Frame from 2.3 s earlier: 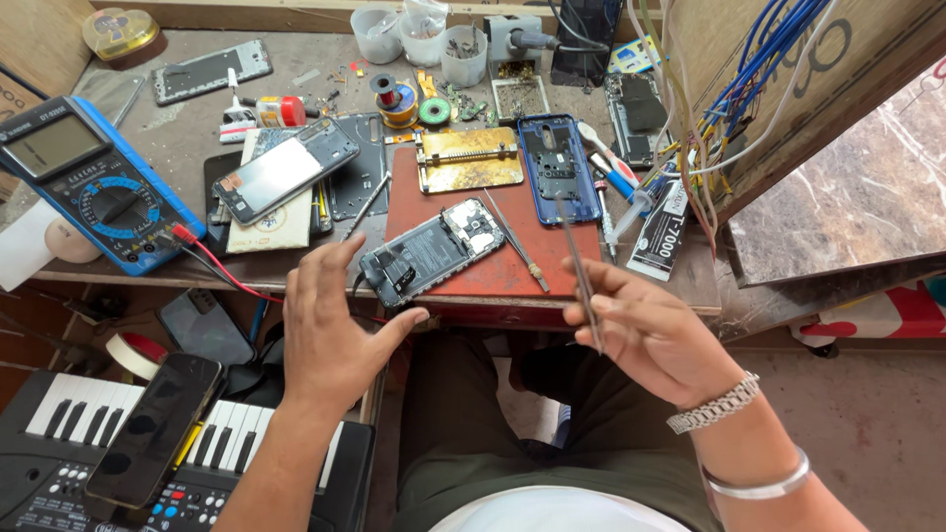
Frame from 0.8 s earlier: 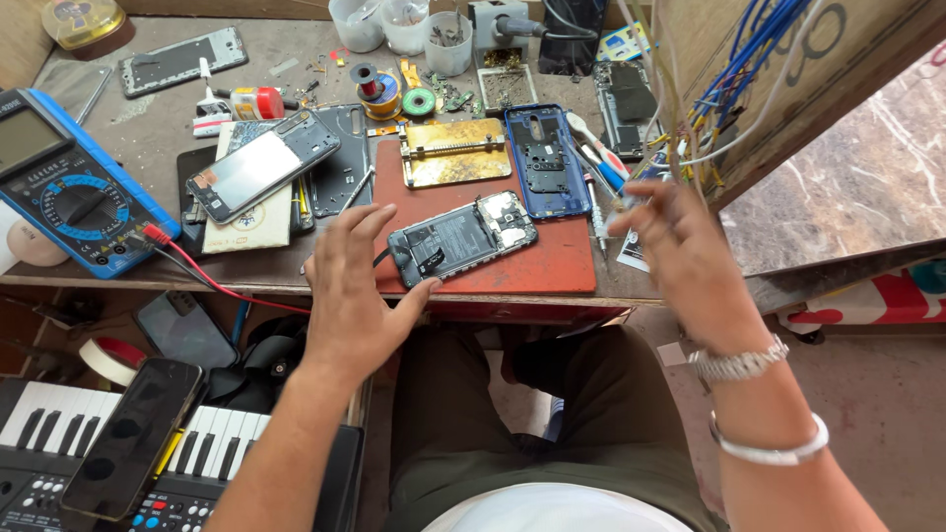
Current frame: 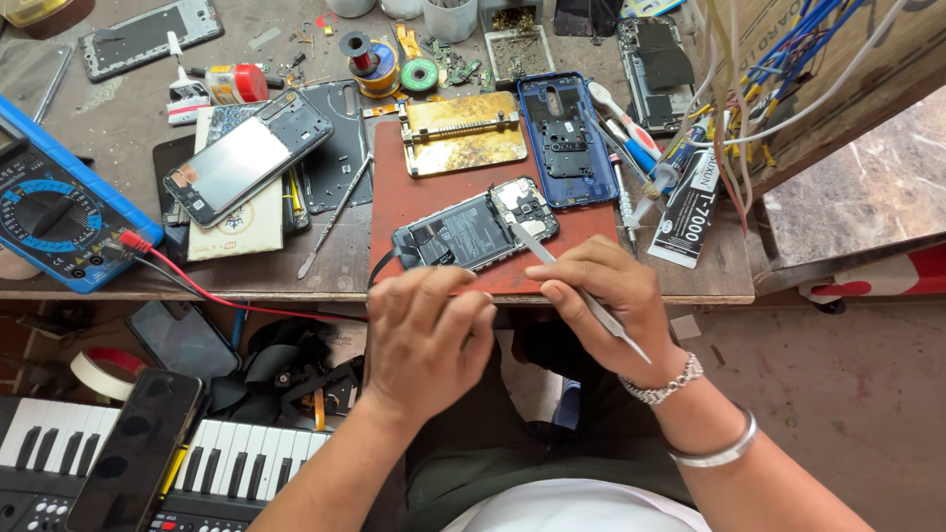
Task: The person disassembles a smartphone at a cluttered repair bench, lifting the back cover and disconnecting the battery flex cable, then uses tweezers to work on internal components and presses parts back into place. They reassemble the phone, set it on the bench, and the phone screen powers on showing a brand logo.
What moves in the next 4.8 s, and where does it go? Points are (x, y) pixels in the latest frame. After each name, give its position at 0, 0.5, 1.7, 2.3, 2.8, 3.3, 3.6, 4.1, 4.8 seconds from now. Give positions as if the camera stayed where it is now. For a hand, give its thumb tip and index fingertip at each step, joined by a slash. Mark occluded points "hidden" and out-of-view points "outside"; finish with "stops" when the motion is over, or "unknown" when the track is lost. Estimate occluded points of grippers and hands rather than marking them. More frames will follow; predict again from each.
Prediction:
long silver tweezers: (579, 293) (548, 286) (524, 269) (524, 272) (527, 273) (527, 273) (527, 275) (529, 278) (534, 287)
left hand: (489, 306)/(482, 297) (466, 289)/(417, 277) (459, 277)/(431, 266) unknown
right hand: (555, 286)/(545, 269) (528, 272)/(542, 270) (503, 256)/(517, 261) (509, 262)/(519, 266) stops

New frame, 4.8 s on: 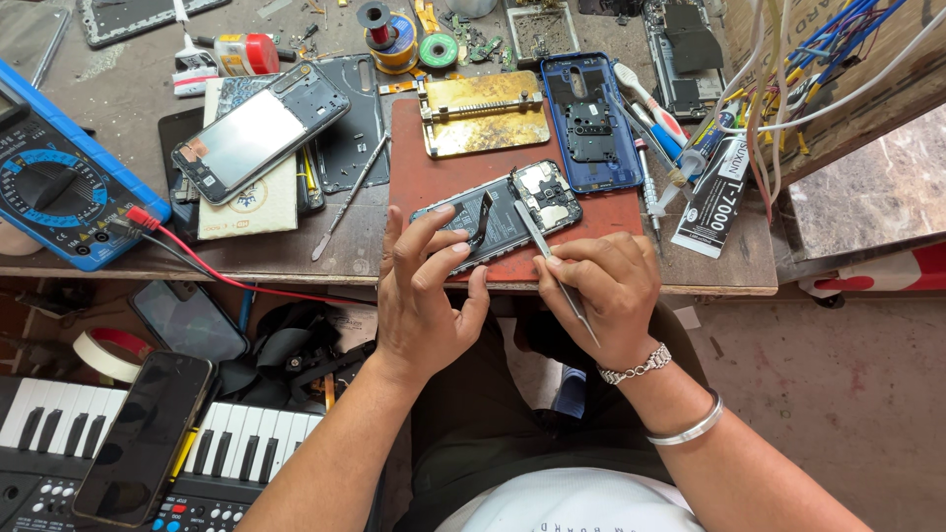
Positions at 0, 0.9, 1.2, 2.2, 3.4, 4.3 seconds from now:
long silver tweezers: (556, 273) (558, 286) (568, 284) (567, 298) (551, 274) (551, 264)
right hand: (539, 263)/(552, 270) (540, 276)/(555, 286) (549, 274)/(565, 284) (546, 282)/(564, 290) (537, 266)/(553, 274) (535, 254)/(549, 263)

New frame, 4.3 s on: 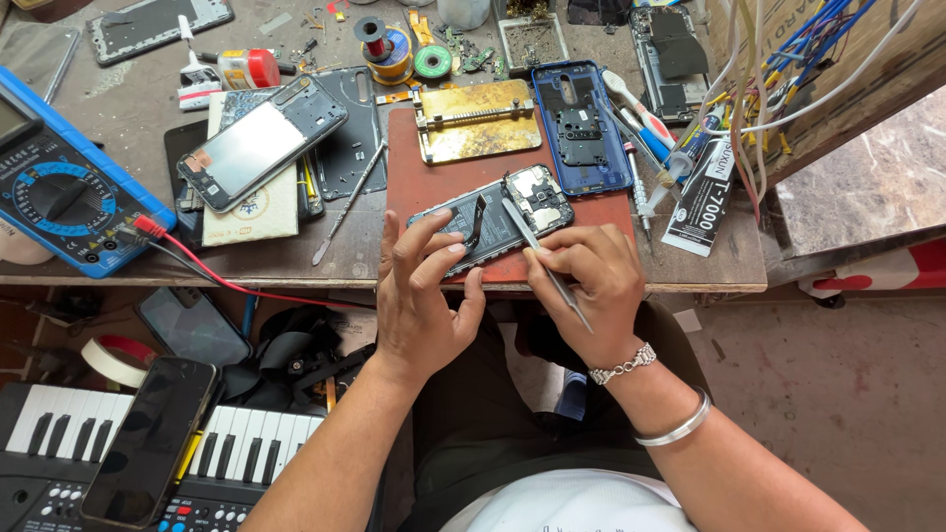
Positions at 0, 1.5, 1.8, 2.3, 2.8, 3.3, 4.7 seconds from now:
opened smartphone with exposed battery and flex cables: (489, 220) (490, 221) (490, 220) (489, 221) (508, 228) (519, 242) (499, 234)
long silver tweezers: (547, 265) (540, 252) (538, 250) (564, 279) (622, 238) (654, 265) (683, 152)
left hand: (475, 267)/(455, 250) (475, 267)/(455, 249) (475, 267)/(455, 250) (476, 268)/(457, 252) (480, 265)/(449, 227) (512, 276)/(453, 180) (476, 276)/(445, 213)
right hand: (531, 255)/(545, 263) (523, 248)/(534, 250) (522, 246)/(532, 248) (538, 258)/(553, 260) (605, 228)/(603, 207) (604, 236)/(597, 202) (682, 158)/(677, 144)

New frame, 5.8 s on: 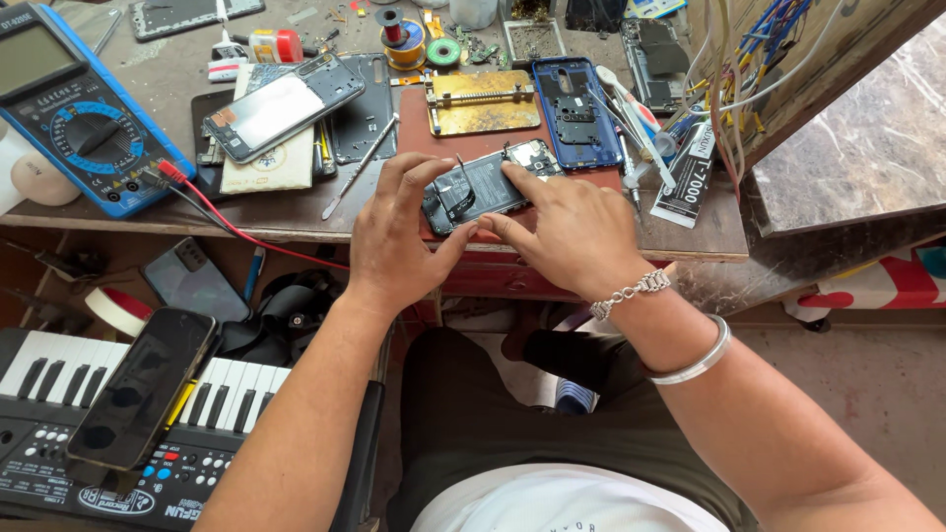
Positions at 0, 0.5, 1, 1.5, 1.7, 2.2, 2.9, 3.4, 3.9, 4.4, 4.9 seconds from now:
right hand: (487, 225)/(516, 168) (490, 231)/(510, 165) (488, 230)/(509, 162) (489, 234)/(522, 203) (490, 235)/(532, 206) (515, 222)/(533, 186) (510, 224)/(516, 192) (513, 226)/(518, 186) (512, 224)/(523, 183) (512, 225)/(514, 191) (514, 225)/(519, 196)

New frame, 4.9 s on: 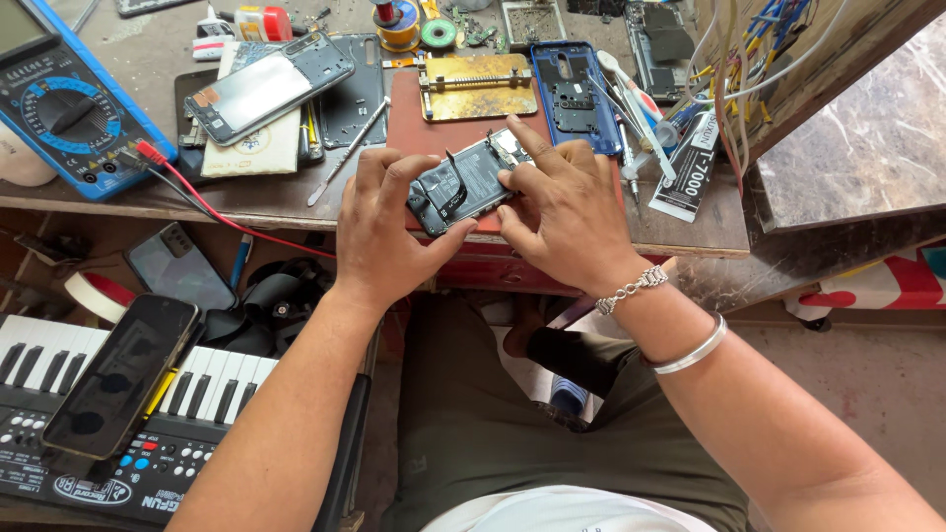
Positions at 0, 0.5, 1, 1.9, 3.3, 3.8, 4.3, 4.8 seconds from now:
opened smartphone with exposed battery and flex cables: (477, 180) (476, 179) (474, 179) (486, 184) (490, 221) (482, 215) (484, 224) (482, 228)
left hand: (464, 221)/(433, 159) (464, 221)/(433, 159) (463, 222)/(434, 158) (467, 243)/(446, 170) (479, 228)/(491, 195) (471, 224)/(478, 190) (468, 218)/(482, 193) (471, 215)/(482, 189)
right hand: (505, 215)/(511, 185) (505, 211)/(501, 178) (507, 211)/(493, 165) (547, 231)/(564, 202) (550, 226)/(544, 196) (508, 166)/(498, 162) (502, 203)/(496, 177) (501, 210)/(494, 181)

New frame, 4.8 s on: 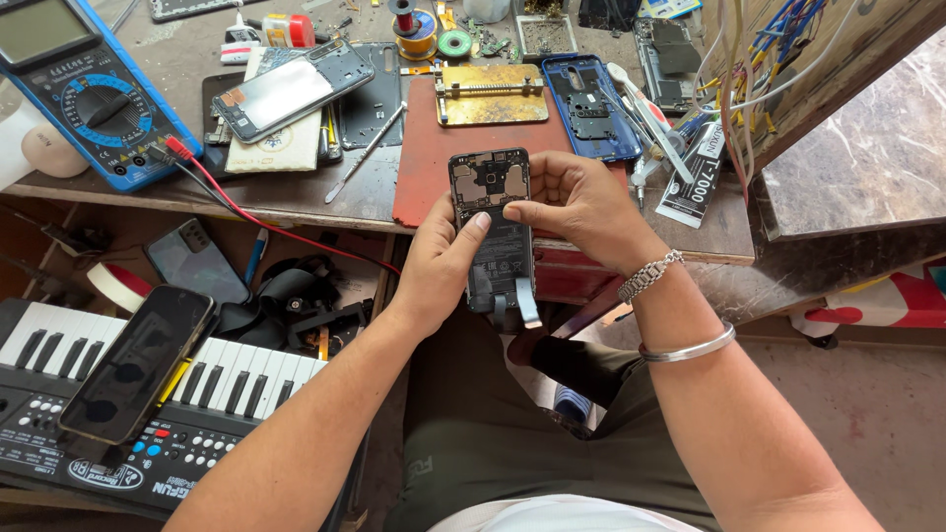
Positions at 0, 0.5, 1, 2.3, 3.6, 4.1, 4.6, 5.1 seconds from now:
opened smartphone with exposed battery and flex cables: (494, 229) (491, 232) (491, 232) (492, 234) (490, 224) (487, 215) (475, 225) (468, 226)
left hand: (483, 215)/(494, 191) (484, 218)/(493, 195) (487, 221)/(493, 197) (482, 216)/(495, 189) (455, 209)/(489, 183) (452, 206)/(479, 171) (459, 195)/(469, 182) (476, 205)/(469, 183)
right hand: (513, 212)/(506, 184) (505, 217)/(525, 141) (513, 220)/(488, 214) (510, 220)/(524, 191) (529, 219)/(532, 146) (531, 262)/(507, 146) (539, 271)/(504, 167) (512, 309)/(495, 164)

